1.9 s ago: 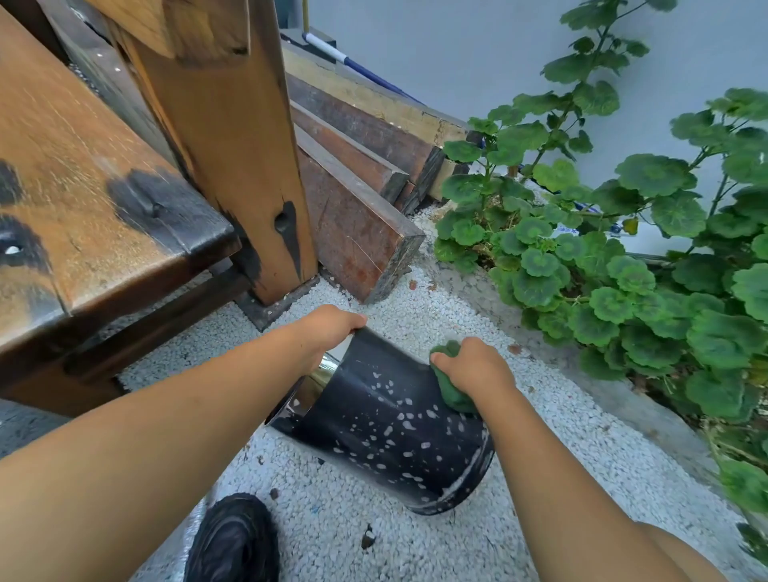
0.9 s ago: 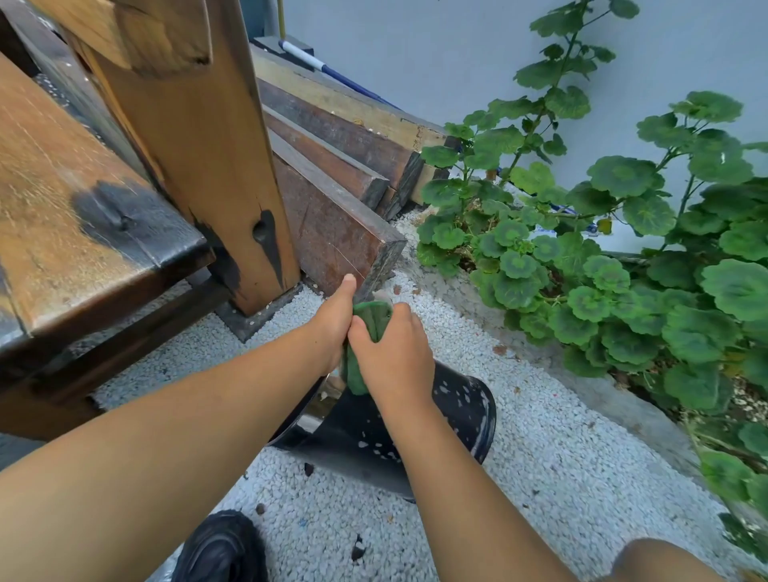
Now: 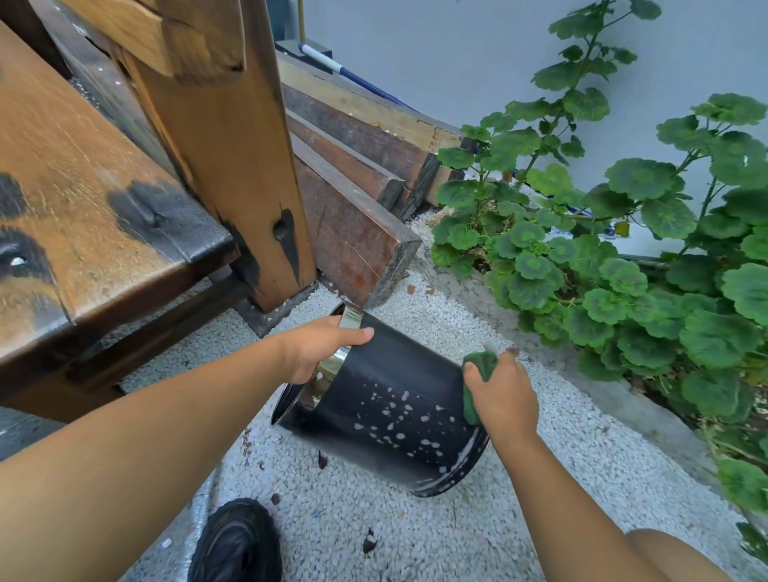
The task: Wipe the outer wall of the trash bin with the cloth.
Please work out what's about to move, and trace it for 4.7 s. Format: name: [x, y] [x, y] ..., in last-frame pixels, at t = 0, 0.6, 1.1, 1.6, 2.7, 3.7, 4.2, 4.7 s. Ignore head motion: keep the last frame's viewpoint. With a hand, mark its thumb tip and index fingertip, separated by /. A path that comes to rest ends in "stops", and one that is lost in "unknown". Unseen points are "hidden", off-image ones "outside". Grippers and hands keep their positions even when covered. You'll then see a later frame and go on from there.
black trash bin with silver rim: [382, 402] [378, 407] [381, 397] [378, 390] [382, 384] [370, 384] stops
green cloth: [476, 382] [390, 352] [377, 348] [459, 371] [364, 365] [476, 361] [435, 327] [443, 342]
left hand: [376, 331]/[345, 321] [361, 300]/[348, 315] [377, 294]/[372, 316] [380, 336]/[359, 321] [370, 307]/[347, 317] [343, 306]/[321, 320] [336, 307]/[315, 321] [343, 309]/[337, 324]
right hand: [471, 361]/[492, 369] [387, 322]/[402, 305] [370, 330]/[400, 324] [458, 350]/[480, 357] [357, 347]/[385, 340] [477, 346]/[484, 338] [453, 346]/[440, 316] [454, 367]/[449, 335]

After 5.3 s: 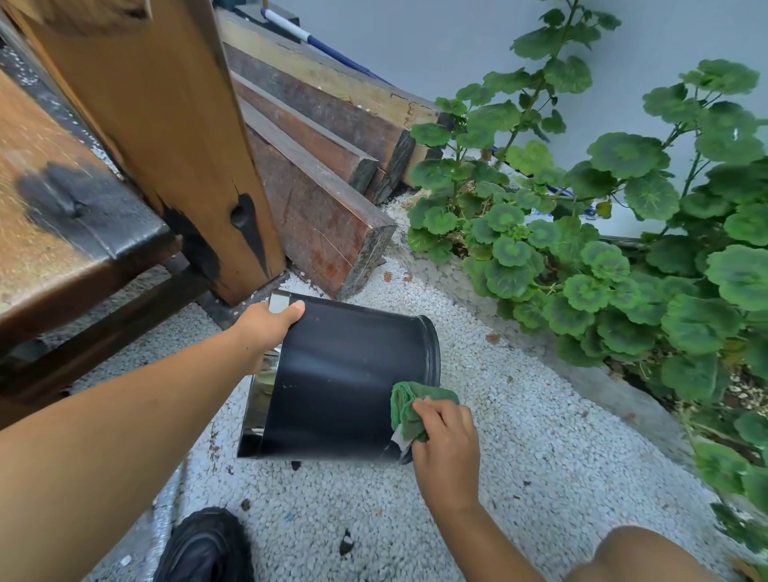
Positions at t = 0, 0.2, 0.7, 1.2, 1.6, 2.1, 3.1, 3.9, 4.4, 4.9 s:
black trash bin with silver rim: [342, 379] [339, 379] [341, 381] [331, 388] [349, 426] [344, 405] [341, 403] [335, 397] [339, 396] [346, 407]
green cloth: [415, 409] [408, 424] [407, 427] [401, 420] [434, 373] [420, 372] [426, 362] [408, 450] [417, 440] [449, 379]
left hand: [299, 293]/[281, 309] [287, 296]/[275, 320] [283, 303]/[283, 319] [247, 404]/[272, 373] [300, 315]/[306, 338] [321, 330]/[310, 328] [315, 322]/[297, 317] [312, 320]/[297, 332] [307, 317]/[299, 327] [331, 291]/[325, 293]
right hand: [422, 450]/[415, 407] [410, 472]/[405, 426] [417, 416]/[442, 400] [407, 407]/[415, 405] [434, 356]/[447, 378] [430, 355]/[424, 353] [439, 371]/[438, 367] [399, 482]/[415, 421] [425, 446]/[450, 424] [457, 376]/[459, 405]

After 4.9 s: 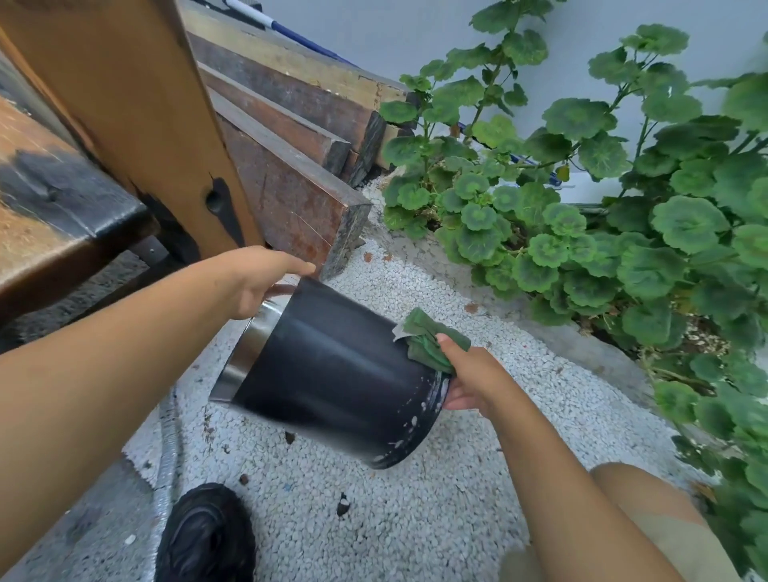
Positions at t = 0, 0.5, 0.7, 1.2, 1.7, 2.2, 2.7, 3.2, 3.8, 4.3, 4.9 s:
black trash bin with silver rim: [332, 372] [333, 378] [332, 377] [333, 379] [328, 380] [319, 379] [322, 374] [309, 379] [323, 385] [323, 384] [314, 380]
green cloth: [428, 341] [417, 329] [412, 322] [412, 316] [420, 329] [397, 388] [403, 396] [400, 360] [406, 354] [402, 344] [400, 393]
left hand: [310, 263]/[305, 266] [314, 291]/[292, 284] [313, 289]/[288, 276] [309, 287]/[284, 273] [304, 290]/[289, 292] [288, 295]/[281, 298] [292, 308]/[276, 300] [271, 310]/[264, 310] [304, 308]/[294, 291] [300, 308]/[289, 294] [289, 303]/[287, 299]
right hand: [436, 336]/[440, 365] [432, 317]/[425, 308] [405, 322]/[415, 330] [417, 327]/[426, 329] [424, 345]/[420, 340] [404, 418]/[403, 376] [405, 403]/[430, 385] [407, 357]/[424, 358] [397, 340]/[389, 342] [417, 355]/[404, 348] [412, 413]/[401, 376]

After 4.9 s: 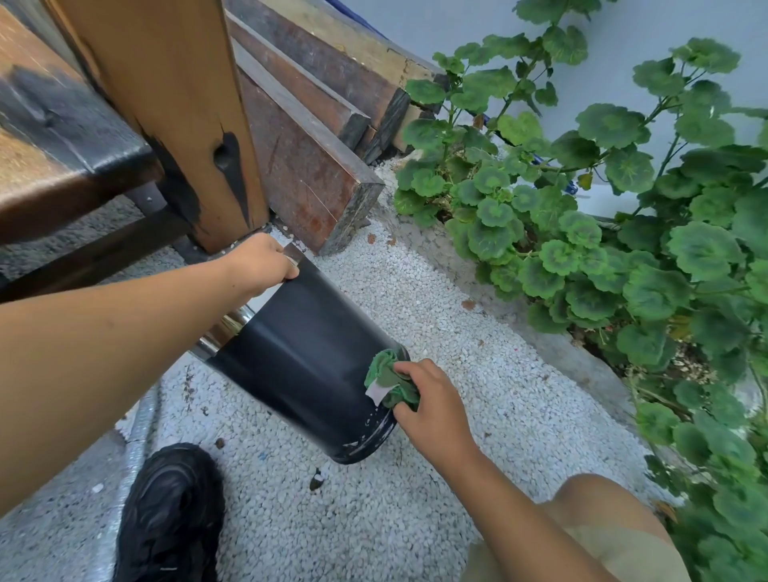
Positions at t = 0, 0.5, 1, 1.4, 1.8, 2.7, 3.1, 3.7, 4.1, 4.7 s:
black trash bin with silver rim: [304, 355] [305, 356] [299, 356] [302, 350] [314, 349] [317, 354] [306, 352] [315, 338] [327, 348] [284, 306]
green cloth: [390, 380] [378, 401] [380, 401] [402, 344] [403, 326] [409, 333] [397, 358] [343, 446] [380, 391] [375, 276]
left hand: [288, 274]/[286, 270] [287, 274]/[282, 262] [278, 274]/[263, 276] [323, 231]/[301, 233] [318, 254]/[297, 256] [310, 252]/[288, 252] [301, 250]/[286, 247] [334, 264]/[304, 248] [323, 322]/[329, 318] [339, 346]/[347, 335]
right hand: [399, 401]/[393, 363] [392, 396]/[396, 372] [383, 399]/[381, 408] [409, 337]/[402, 368] [413, 314]/[416, 310] [426, 354]/[408, 340] [414, 384]/[403, 354] [361, 462]/[340, 448] [389, 395]/[377, 359] [358, 262]/[367, 259]

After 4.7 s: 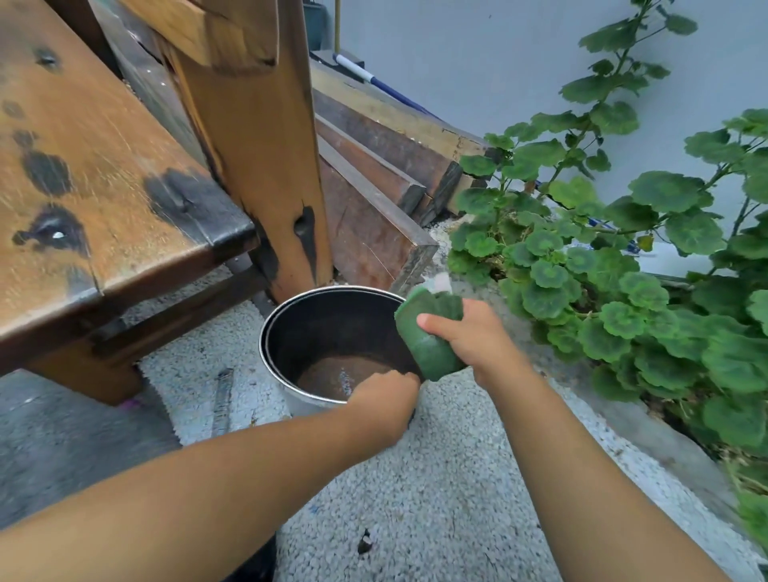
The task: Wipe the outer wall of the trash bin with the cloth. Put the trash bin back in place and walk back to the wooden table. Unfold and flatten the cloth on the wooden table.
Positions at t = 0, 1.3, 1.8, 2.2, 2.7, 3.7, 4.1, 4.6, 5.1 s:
black trash bin with silver rim: [343, 356] [393, 319] [403, 321] stops
green cloth: [431, 332] [462, 300] [466, 295] [481, 265] hidden hidden hidden hidden hidden
left hand: [394, 399]/[402, 388] [323, 279]/[322, 277] [352, 276]/[335, 277] [409, 222]/[398, 257] unknown
right hand: [416, 319]/[423, 317] [466, 300]/[472, 296] [468, 296]/[484, 296] [469, 240]/[480, 246] unknown

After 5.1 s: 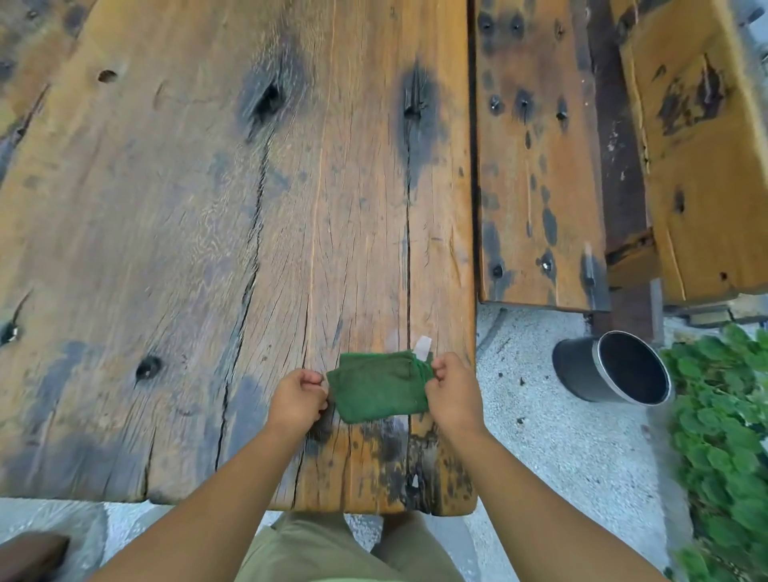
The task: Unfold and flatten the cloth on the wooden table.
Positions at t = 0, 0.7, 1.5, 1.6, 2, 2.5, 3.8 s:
green cloth: [379, 386] [366, 385] [385, 417] [383, 420] [383, 420] [385, 409] [356, 386]
left hand: [318, 392]/[322, 383] [347, 410]/[361, 400] [340, 480]/[357, 480] [336, 494]/[352, 491] [369, 416]/[384, 416] [347, 400]/[404, 389] [318, 422]/[323, 352]
right hand: [438, 382]/[429, 367] [383, 404]/[368, 371] [432, 488]/[425, 480] [428, 496]/[422, 491] [387, 469]/[408, 449] [343, 470]/[394, 424] [396, 427]/[402, 349]

